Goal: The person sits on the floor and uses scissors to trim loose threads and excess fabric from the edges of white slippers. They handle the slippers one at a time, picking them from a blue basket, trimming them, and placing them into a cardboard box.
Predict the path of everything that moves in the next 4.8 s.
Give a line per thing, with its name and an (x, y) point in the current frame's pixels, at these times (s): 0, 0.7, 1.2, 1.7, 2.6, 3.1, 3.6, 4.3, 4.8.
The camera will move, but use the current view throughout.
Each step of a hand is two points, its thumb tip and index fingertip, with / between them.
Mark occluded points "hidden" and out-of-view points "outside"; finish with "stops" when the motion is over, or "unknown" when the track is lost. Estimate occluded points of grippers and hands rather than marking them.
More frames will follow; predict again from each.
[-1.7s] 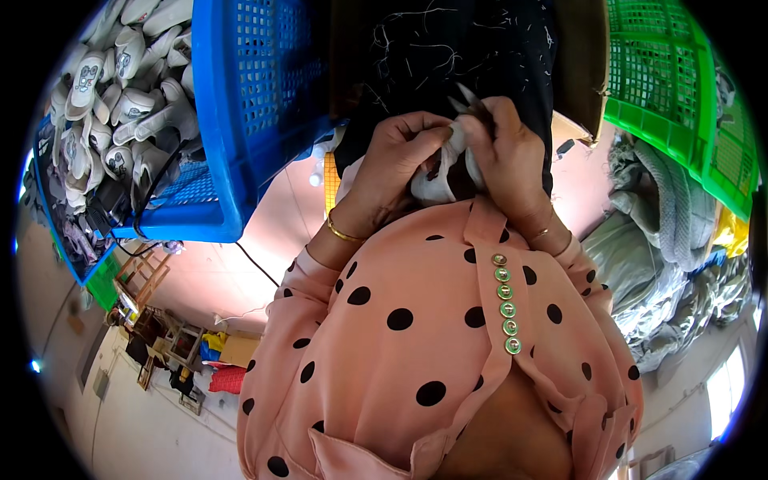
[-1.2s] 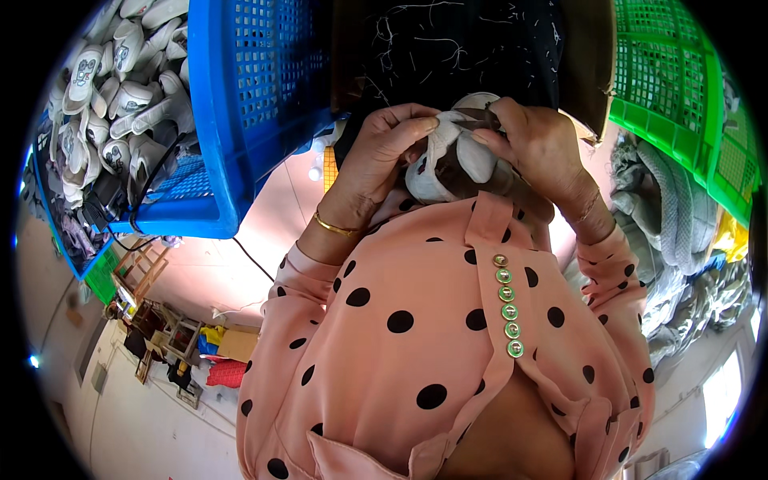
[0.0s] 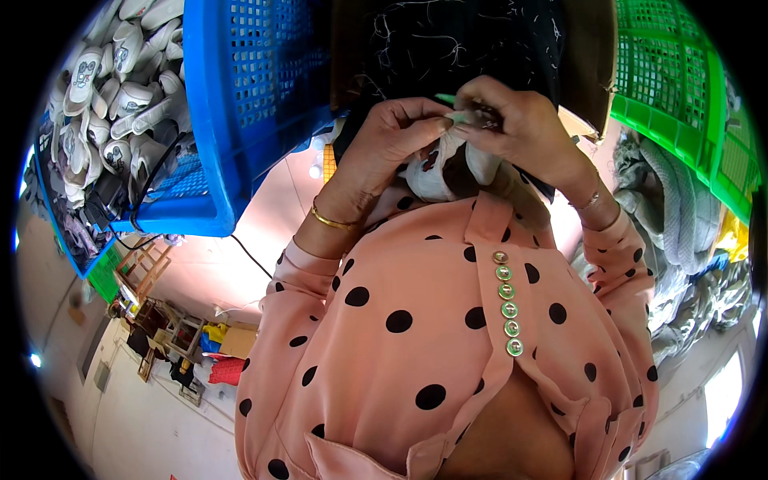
white child's shoe with cartoon print: (454, 158) (467, 140) (462, 141) (466, 126) (463, 118) (486, 82) (477, 80) (489, 98) (491, 95)
small metal thread scissors: (470, 112) (515, 53) (501, 60) (493, 68) (501, 57) (556, 52) (533, 93) (535, 121) (532, 123)
left hand: (446, 121)/(455, 117) (438, 115)/(449, 109) (442, 108)/(450, 106) (451, 83)/(457, 68) (395, 52)/(390, 51) (436, 80)/(408, 51) (457, 99)/(461, 91) (470, 138)/(489, 125) (482, 142)/(480, 120)
right hand: (457, 133)/(467, 104) (496, 65)/(502, 58) (489, 76)/(497, 60) (478, 83)/(487, 87) (484, 73)/(486, 88) (529, 55)/(531, 74) (508, 95)/(506, 105) (515, 116)/(519, 117) (512, 116)/(515, 118)

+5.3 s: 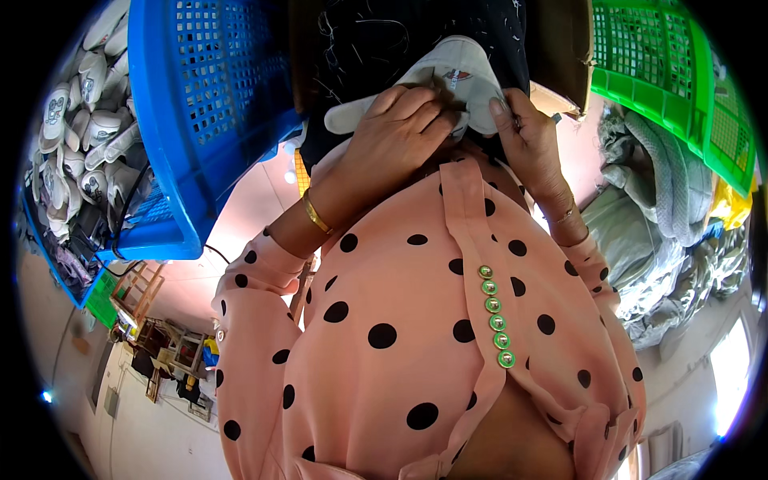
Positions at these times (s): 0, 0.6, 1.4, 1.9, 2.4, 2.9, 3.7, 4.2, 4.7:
white child's shoe with cartoon print: (456, 82) (472, 95) (472, 92) (473, 90) (465, 82) (456, 78) (448, 144) stops
small metal thread scissors: (511, 113) (502, 136) (492, 129) (496, 128) (486, 61) (476, 32) (524, 107) hidden hidden
left hand: (447, 136)/(452, 117) (453, 143)/(468, 127) (459, 145)/(464, 132) (456, 146)/(468, 130) (460, 130)/(457, 118) (454, 63)/(449, 56) (465, 109)/(462, 102) (463, 102)/(463, 95) (468, 103)/(476, 93)
right hand: (489, 106)/(495, 101) (496, 149)/(535, 156) (518, 151)/(515, 151) (512, 144)/(527, 145) (477, 77)/(497, 48) (484, 50)/(501, 52) (528, 122)/(561, 114) (525, 107)/(538, 110) (536, 107)/(537, 113)

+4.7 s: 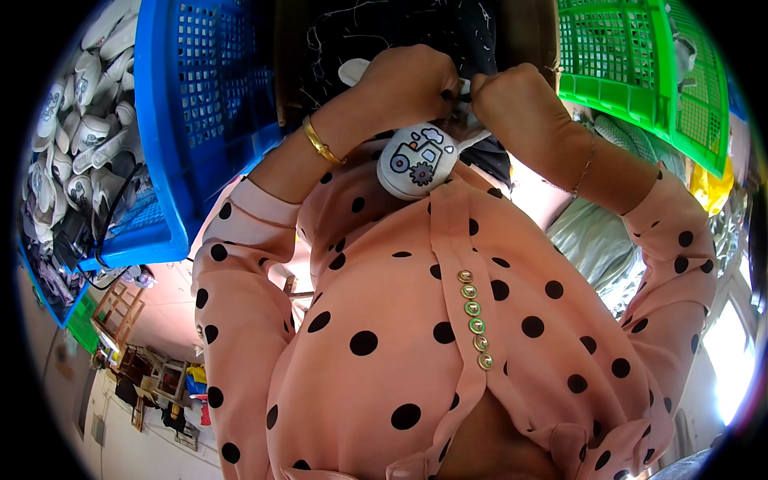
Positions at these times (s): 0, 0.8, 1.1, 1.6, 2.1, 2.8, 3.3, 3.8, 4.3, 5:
white child's shoe with cartoon print: (426, 150) (427, 156) (428, 155) (428, 156) (438, 133) (486, 21) (525, 3) outside (451, 87) (449, 92)
small metal thread scissors: hidden hidden hidden (459, 103) (486, 90) (551, 8) (597, 5) (567, 4) (489, 87) (480, 87)
left hand: (440, 105)/(447, 96) (434, 114)/(437, 108) (434, 113)/(437, 104) (436, 114)/(444, 101) (431, 75)/(439, 74) outside outside (495, 34)/(515, 9) (434, 132)/(443, 120) (435, 116)/(438, 111)
right hand: (504, 106)/(505, 111) (508, 118)/(508, 121) (504, 114)/(503, 115) (500, 119)/(498, 117) (469, 113)/(474, 90) (537, 24)/outside (577, 12)/outside (549, 2)/outside (477, 94)/(477, 63) (468, 95)/(472, 58)

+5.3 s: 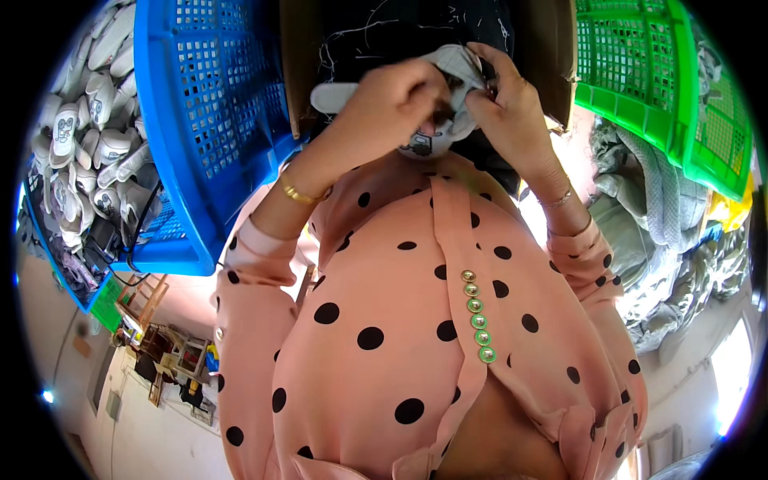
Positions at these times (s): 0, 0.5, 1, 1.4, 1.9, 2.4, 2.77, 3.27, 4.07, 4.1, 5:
white child's shoe with cartoon print: (450, 98) (420, 21) (389, 8) (594, 18) (624, 61) (576, 36) (542, 10) outside outside outside outside
small metal thread scissors: (484, 74) outside (613, 27) (667, 84) (658, 123) (644, 100) (608, 96) (594, 68) (594, 82) (594, 84) (629, 11)
left hand: (440, 98)/(444, 90) (429, 67)/(427, 43) (436, 59)/(433, 32) (438, 167)/(436, 154) (467, 16)/outside outside (547, 48)/(538, 17) outside outside outside outside
right hand: (472, 90)/(474, 50) outside (472, 58)/(492, 18) (638, 63)/(623, 68) (642, 117)/(629, 115) (629, 95)/(604, 88) (580, 79)/(594, 47) (569, 66)/(589, 8) (573, 75)/(596, 18) (574, 81)/(599, 18) (581, 16)/(640, 18)

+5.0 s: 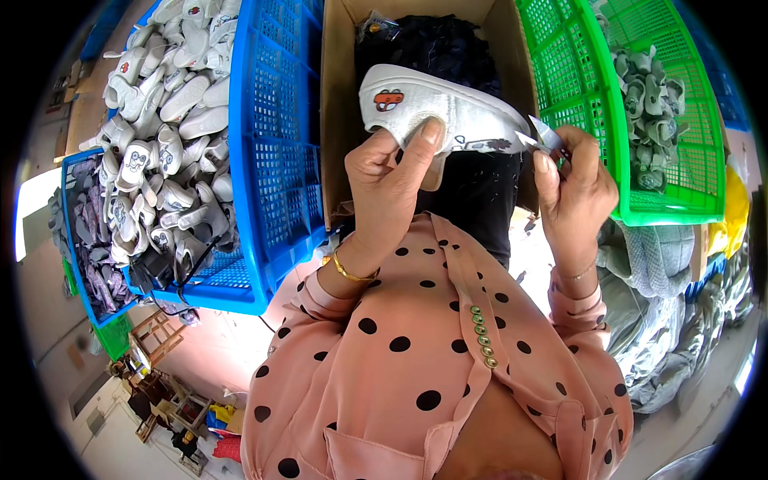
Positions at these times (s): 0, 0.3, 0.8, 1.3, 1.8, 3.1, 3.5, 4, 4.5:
white child's shoe with cartoon print: (438, 114) (427, 115) (427, 115) (424, 112) (422, 111) (427, 112) (423, 111) (423, 116) (425, 120)
small metal thread scissors: (544, 139) (503, 136) (493, 134) (491, 131) (490, 126) (493, 124) (495, 128) (492, 128) (498, 132)
left hand: (438, 131)/(441, 129) (432, 142)/(437, 135) (440, 145)/(441, 142) (438, 146)/(438, 152) (437, 143)/(439, 142) (442, 151)/(443, 134) (434, 144)/(437, 130) (442, 152)/(441, 145) (448, 161)/(448, 156)
right hand: (513, 157)/(554, 137) (478, 154)/(530, 144) (475, 150)/(526, 148) (472, 150)/(523, 146) (475, 149)/(524, 142) (476, 144)/(526, 139) (477, 146)/(527, 146) (480, 149)/(534, 155) (489, 149)/(540, 158)

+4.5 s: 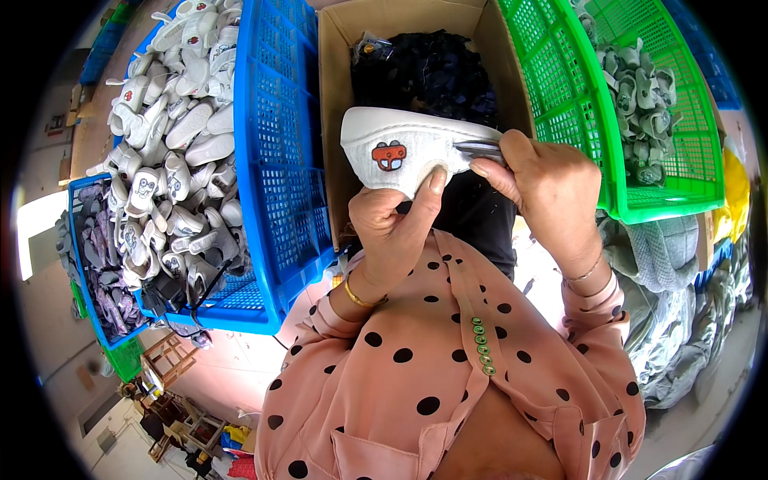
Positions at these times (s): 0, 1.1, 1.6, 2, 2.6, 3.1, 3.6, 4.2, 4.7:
white child's shoe with cartoon print: (418, 145) (418, 144) (424, 151) (411, 140) (420, 144) (420, 137) (423, 133) (563, 98) hidden
small metal thread scissors: (482, 150) (508, 198) (467, 173) (526, 200) (465, 158) (558, 131) (591, 104) (601, 163) (533, 179)
left hand: (440, 181)/(440, 176) (430, 170)/(421, 200) (440, 189)/(438, 184) (422, 166)/(412, 194) (440, 179)/(431, 188) (396, 145)/(407, 137) (373, 129)/(392, 122) (319, 256)/(328, 220) (241, 106)/(232, 93)
right hand: (476, 167)/(523, 170) (486, 201)/(490, 186) (476, 169)/(474, 145) (491, 214)/(499, 205) (474, 158)/(474, 135) (532, 132)/(530, 114) (567, 85)/(561, 82) (609, 133)/(592, 128) (549, 165)/(522, 167)

